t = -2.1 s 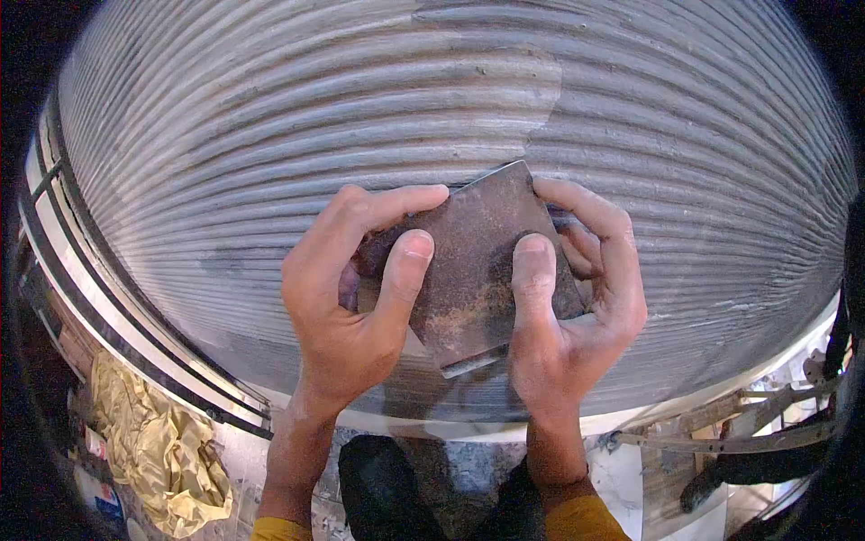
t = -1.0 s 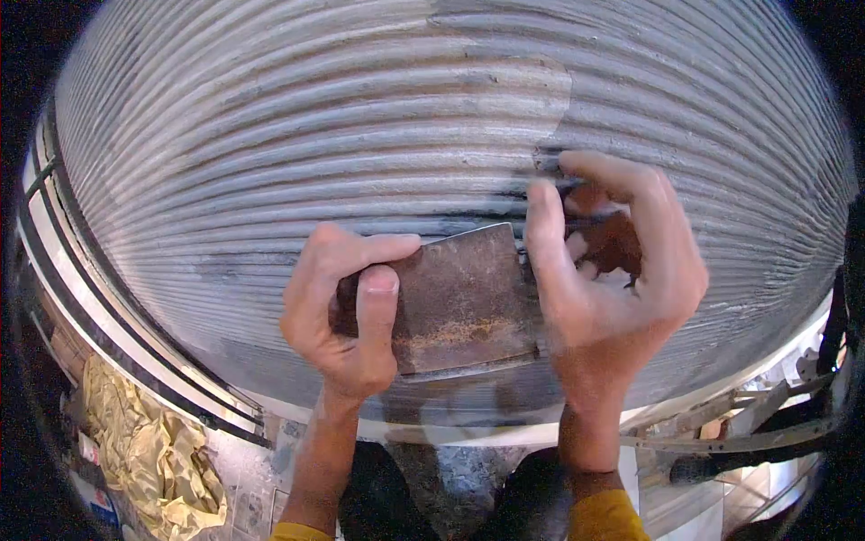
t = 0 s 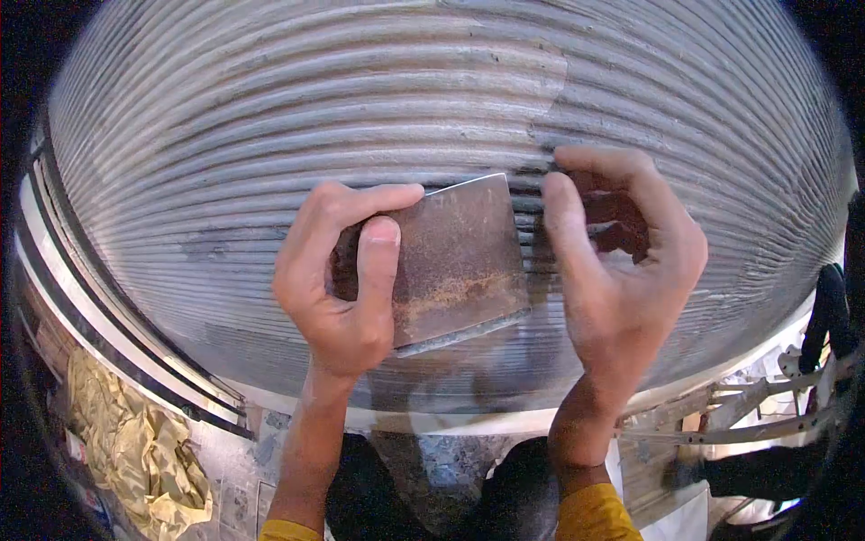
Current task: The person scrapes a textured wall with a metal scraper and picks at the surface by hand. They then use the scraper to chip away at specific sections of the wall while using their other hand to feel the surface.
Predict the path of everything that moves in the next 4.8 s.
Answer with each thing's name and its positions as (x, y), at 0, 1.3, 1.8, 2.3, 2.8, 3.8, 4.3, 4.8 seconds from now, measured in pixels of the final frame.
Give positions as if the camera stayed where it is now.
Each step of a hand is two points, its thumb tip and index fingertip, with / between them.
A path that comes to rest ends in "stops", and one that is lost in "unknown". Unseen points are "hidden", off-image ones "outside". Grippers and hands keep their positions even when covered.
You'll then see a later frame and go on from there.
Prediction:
rusty metal scraper: (449, 264) (405, 148) (415, 131) (415, 131) (408, 141) (427, 136) (418, 166) (399, 405)
left hand: (378, 219)/(398, 200) (417, 20)/outside (433, 64)/outside (468, 71)/outside unknown
right hand: (564, 177)/(573, 171) (464, 196)/(526, 146) (475, 193)/(534, 147) (480, 196)/(548, 139) (478, 201)/(541, 135) (484, 200)/(564, 142) (520, 213)/(589, 160) (546, 138)/(558, 145)

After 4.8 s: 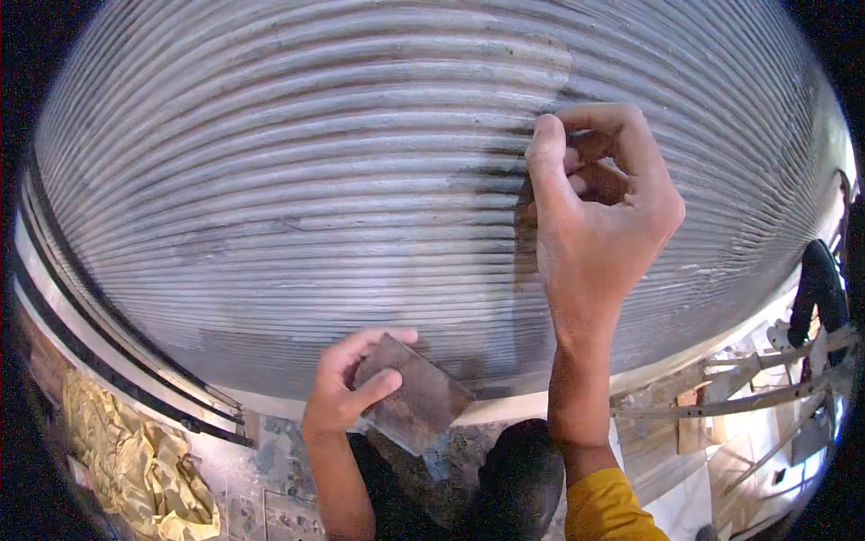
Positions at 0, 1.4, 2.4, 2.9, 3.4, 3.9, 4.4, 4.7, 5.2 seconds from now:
rusty metal scraper: (412, 395) (382, 408) (432, 399) (403, 407) (339, 395) (312, 378) (316, 376) stops
left hand: (397, 373)/(397, 332) (371, 397)/(366, 365) (368, 374)/(354, 338) (370, 388)/(353, 353) (352, 429)/(312, 397) (310, 396)/(271, 382) (320, 400)/(273, 385) (315, 393)/(272, 376) (316, 393)/(275, 374)
right hand: (554, 124)/(565, 130) (485, 386)/(475, 365) (445, 386)/(448, 366) (418, 389)/(425, 368) (356, 382)/(369, 375) (332, 353)/(331, 357) (338, 349)/(335, 356) (339, 348)/(335, 356) (346, 352)/(371, 341)

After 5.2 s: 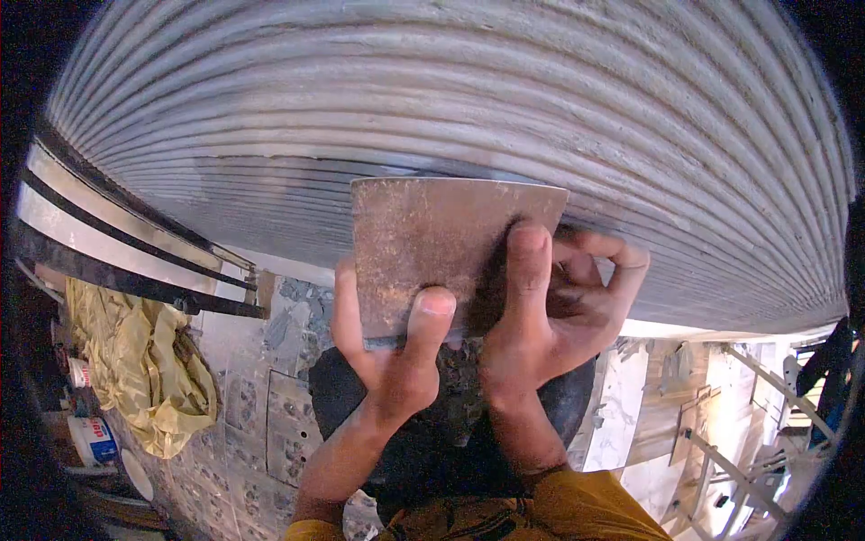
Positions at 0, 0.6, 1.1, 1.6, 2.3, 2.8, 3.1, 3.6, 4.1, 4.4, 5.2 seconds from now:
rusty metal scraper: (450, 257) (442, 266) (446, 277) (443, 271) (465, 290) (442, 275) (440, 271) (463, 293) (459, 275) (493, 306) (460, 272)
left hand: (430, 301)/(336, 250) (426, 315)/(311, 269) (438, 325)/(325, 276) (431, 317)/(320, 268) (454, 334)/(328, 280) (435, 315)/(325, 259) (431, 317)/(309, 273) (458, 340)/(323, 274) (451, 321)/(322, 275) (479, 354)/(351, 289) (449, 313)/(335, 274)
right hand: (534, 232)/(581, 220) (541, 238)/(583, 210) (552, 238)/(588, 202) (543, 231)/(590, 206) (576, 257)/(607, 216) (523, 233)/(574, 208) (531, 228)/(572, 198) (561, 260)/(588, 227) (555, 239)/(591, 208) (585, 273)/(624, 246) (554, 238)/(574, 220)

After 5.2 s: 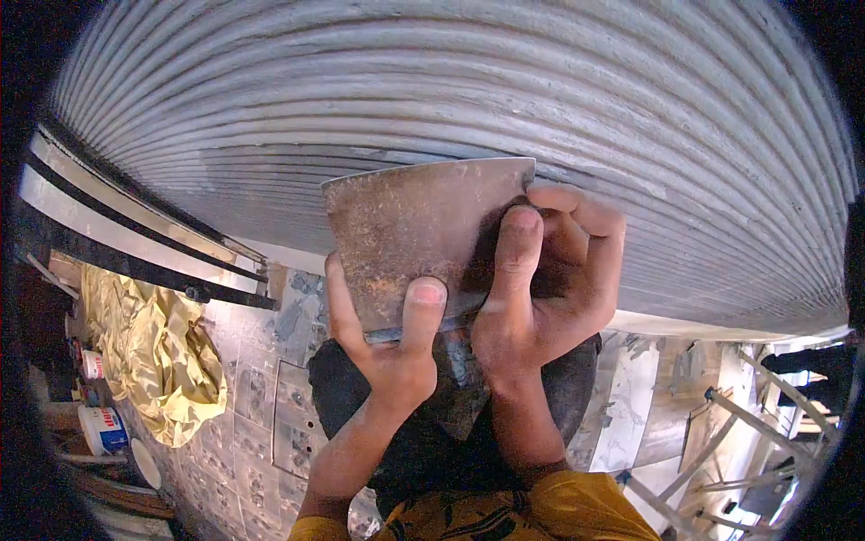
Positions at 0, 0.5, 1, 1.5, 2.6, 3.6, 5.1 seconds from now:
rusty metal scraper: (428, 246) (469, 237) (479, 240) (478, 239) (477, 233) (474, 236) (471, 246)
left hand: (423, 288)/(322, 253) (477, 266)/(438, 212) (488, 270)/(453, 215) (491, 272)/(450, 214) (491, 257)/(453, 209) (486, 265)/(442, 204) (483, 275)/(430, 210)
right hand: (515, 208)/(537, 191) (533, 196)/(553, 192) (541, 200)/(556, 193) (540, 199)/(556, 194) (547, 192)/(557, 190) (553, 195)/(547, 168) (557, 208)/(555, 180)

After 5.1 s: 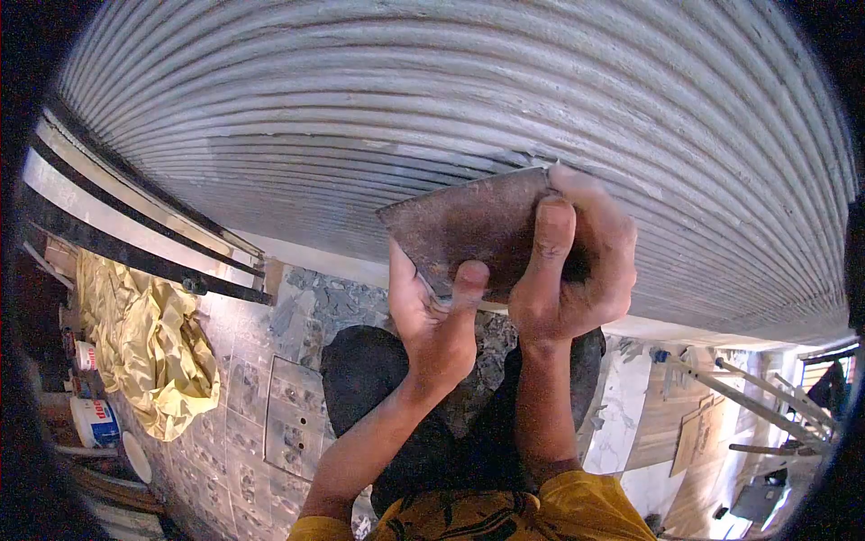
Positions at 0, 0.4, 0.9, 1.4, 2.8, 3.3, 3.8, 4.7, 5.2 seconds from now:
rusty metal scraper: (476, 237) (469, 229) (475, 239) (476, 234) (407, 245) (443, 269) (536, 284) (652, 132) (639, 121)
left hand: (487, 266)/(436, 204) (480, 258)/(440, 204) (483, 265)/(437, 206) (482, 263)/(430, 205) (400, 273)/(332, 224) (423, 288)/(368, 240) (465, 284)/(444, 246) (474, 246)/(512, 182) (477, 250)/(512, 185)
right hand: (559, 202)/(557, 176) (542, 185)/(546, 159) (559, 201)/(551, 177) (559, 197)/(596, 181) (570, 198)/(590, 209) (494, 280)/(523, 226) (562, 348)/(596, 234) (652, 167)/(745, 129) (647, 162)/(727, 114)

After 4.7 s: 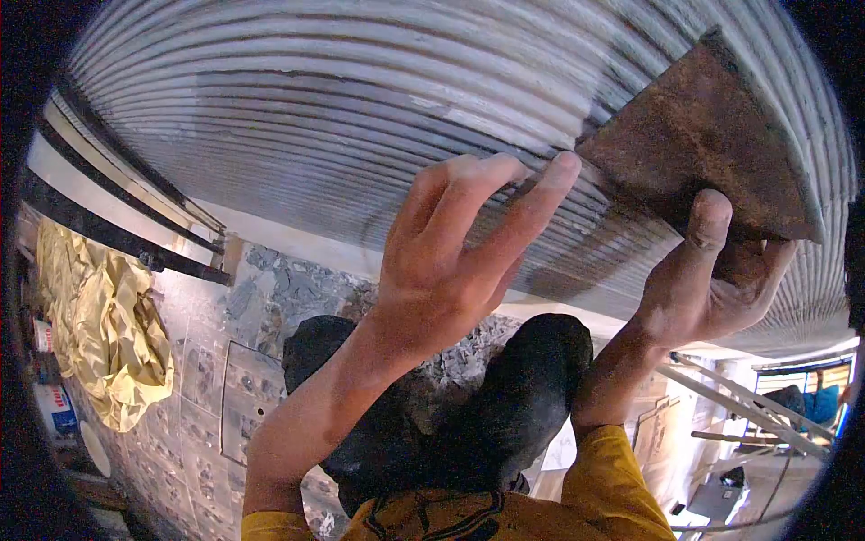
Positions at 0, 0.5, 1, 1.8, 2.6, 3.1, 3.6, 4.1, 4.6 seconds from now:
rusty metal scraper: (703, 151) (695, 140) (700, 146) (695, 153) (742, 183) (747, 205) (735, 199) (736, 198) (703, 269)
left hand: (499, 233)/(566, 171) (500, 239)/(562, 174) (503, 233)/(553, 171) (495, 230)/(543, 172) (522, 189)/(535, 146) (532, 177)/(556, 166) (535, 174)/(550, 170) (546, 208)/(545, 181) (550, 212)/(552, 175)
right hand: (707, 183)/(773, 166) (703, 178)/(762, 151) (714, 206)/(774, 176) (706, 186)/(767, 167) (750, 219)/(789, 201) (750, 238)/(788, 227) (746, 224)/(785, 217) (745, 228)/(787, 207) (705, 289)/(738, 271)

